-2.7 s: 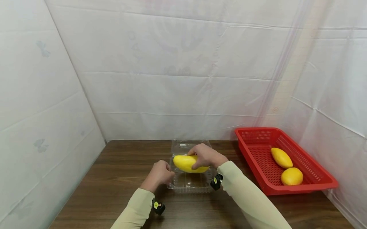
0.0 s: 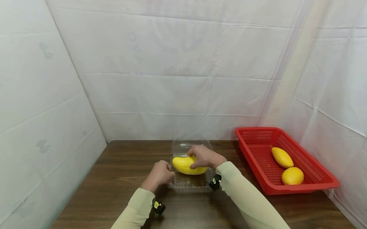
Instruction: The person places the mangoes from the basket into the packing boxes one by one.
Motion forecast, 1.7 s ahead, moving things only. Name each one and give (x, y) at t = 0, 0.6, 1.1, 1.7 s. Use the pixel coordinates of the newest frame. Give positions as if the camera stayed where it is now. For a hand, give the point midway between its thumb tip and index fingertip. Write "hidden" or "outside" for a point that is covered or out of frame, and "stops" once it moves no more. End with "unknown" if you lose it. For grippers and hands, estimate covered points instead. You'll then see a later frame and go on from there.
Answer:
right hand: (184, 162) (192, 155) (209, 148) (229, 144)

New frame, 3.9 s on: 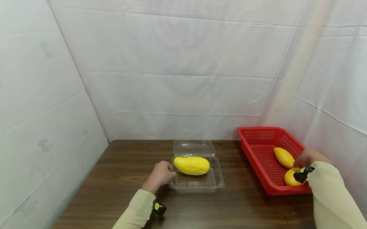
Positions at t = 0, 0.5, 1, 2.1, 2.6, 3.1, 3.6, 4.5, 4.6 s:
plump golden-yellow mango: (294, 177) (294, 177) (291, 176) (288, 175) (286, 173) (283, 170) (282, 167) (272, 161) (272, 160)

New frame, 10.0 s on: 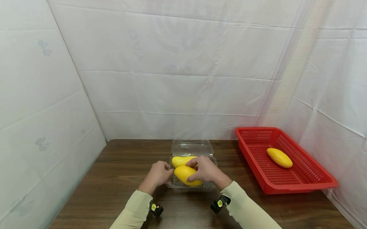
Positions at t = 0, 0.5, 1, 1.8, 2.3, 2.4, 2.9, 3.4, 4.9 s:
right hand: (181, 174) (181, 175) (180, 178) (178, 178) (177, 180) (177, 181) (177, 181) (178, 180) (179, 177)

